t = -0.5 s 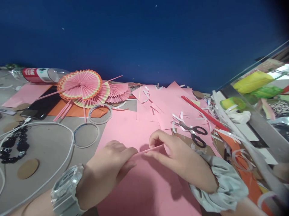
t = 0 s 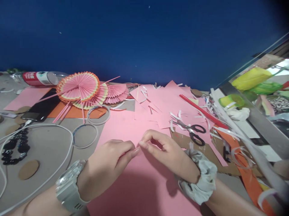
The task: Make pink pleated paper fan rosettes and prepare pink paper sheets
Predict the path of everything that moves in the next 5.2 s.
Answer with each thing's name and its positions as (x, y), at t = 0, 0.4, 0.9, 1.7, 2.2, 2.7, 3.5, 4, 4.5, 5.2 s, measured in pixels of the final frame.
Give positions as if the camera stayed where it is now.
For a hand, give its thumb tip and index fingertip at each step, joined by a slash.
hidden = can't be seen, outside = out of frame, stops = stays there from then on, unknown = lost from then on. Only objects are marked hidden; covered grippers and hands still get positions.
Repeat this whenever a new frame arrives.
pink paper sheet: (140, 180) (141, 180) (152, 173) (150, 165) (149, 170) (148, 169) (152, 171) (176, 150) (183, 149) (168, 139)
left hand: (137, 149)/(127, 162) (134, 147)/(133, 156) (129, 148)/(128, 156) (127, 153)/(128, 137) (141, 139)/(142, 140) (134, 144)/(132, 153) (137, 149)/(138, 152) (129, 155)/(124, 166) (113, 152)/(118, 150) (111, 140)/(118, 147)
right hand: (143, 141)/(145, 148) (141, 144)/(142, 143) (153, 130)/(158, 137) (175, 126)/(179, 131) (159, 134)/(151, 139) (174, 122)/(168, 115) (151, 142)/(158, 146) (200, 123)/(195, 130) (213, 113)/(212, 117) (194, 115)/(197, 122)

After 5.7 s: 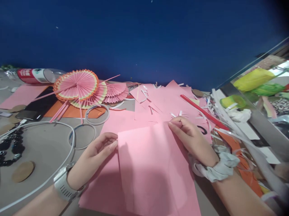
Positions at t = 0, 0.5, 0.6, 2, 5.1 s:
pink paper sheet: (151, 165) (145, 148) (145, 148) (135, 148) (153, 144)
left hand: (116, 143)/(118, 140) (109, 141)/(115, 137) (109, 141)/(115, 137) (102, 130)/(105, 123) (116, 113)/(123, 118)
right hand: (171, 123)/(173, 129) (171, 122)/(170, 125) (171, 122)/(170, 125) (162, 138)/(162, 139) (209, 163)/(205, 170)

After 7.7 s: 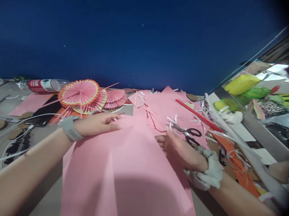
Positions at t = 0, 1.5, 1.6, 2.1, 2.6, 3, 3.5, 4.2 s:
pink paper sheet: (120, 165) (134, 167) (133, 164) (132, 169) (130, 171) (135, 171) (141, 168) (142, 166)
left hand: (122, 127)/(122, 123) (127, 140)/(127, 142) (127, 141)/(128, 142) (127, 138)/(127, 144) (127, 139)/(128, 144) (125, 136)/(124, 142) (132, 162)/(137, 139) (130, 159)/(135, 138)

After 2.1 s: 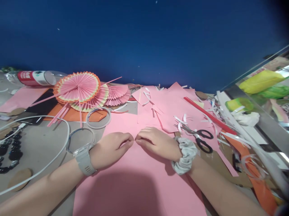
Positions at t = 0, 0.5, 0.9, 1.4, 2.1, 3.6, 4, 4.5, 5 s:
pink paper sheet: (138, 177) (136, 179) (142, 179) (147, 174) (149, 171) (147, 174) (146, 171) stops
left hand: (132, 140)/(132, 146) (132, 142)/(132, 147) (130, 139)/(128, 144) (136, 167)/(142, 141) (134, 163)/(140, 139) (136, 163)/(139, 139) (134, 162)/(138, 139) (134, 162)/(137, 138) (135, 160)/(137, 136)
right hand: (137, 140)/(139, 145) (136, 142)/(138, 147) (150, 136)/(155, 141) (163, 152)/(158, 136) (159, 162)/(160, 139) (161, 158)/(162, 139) unknown

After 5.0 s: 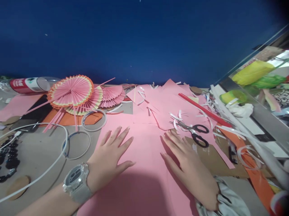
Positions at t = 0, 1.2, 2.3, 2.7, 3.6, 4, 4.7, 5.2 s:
pink paper sheet: (144, 168) (146, 160) (146, 166) (146, 167) (148, 165) stops
left hand: (132, 159)/(133, 136) (120, 166)/(121, 138) (122, 183)/(124, 143) (123, 181)/(125, 142) (126, 187)/(130, 153) (125, 185)/(130, 151) (125, 187)/(130, 153) (125, 189)/(129, 152)
right hand: (164, 154)/(162, 137) (163, 167)/(166, 142) (166, 168)/(169, 143) (166, 169)/(169, 144) (163, 187)/(164, 160) (164, 186)/(164, 159) stops

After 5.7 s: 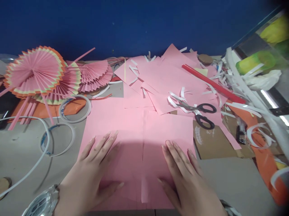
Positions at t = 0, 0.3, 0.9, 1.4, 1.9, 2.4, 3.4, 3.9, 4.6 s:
pink paper sheet: (143, 155) (143, 154) (129, 155) (118, 155) (116, 154) (109, 164) (105, 168) (107, 165) (109, 170)
pink paper half sheet: hidden hidden (169, 156) (170, 156) (172, 159) (175, 157) (162, 102) (155, 75) (155, 75)
right hand: (163, 174)/(164, 147) (164, 175)/(166, 148) (165, 177)/(166, 149) (166, 177)/(168, 149) (172, 180)/(166, 153) (174, 129)/(172, 115) unknown

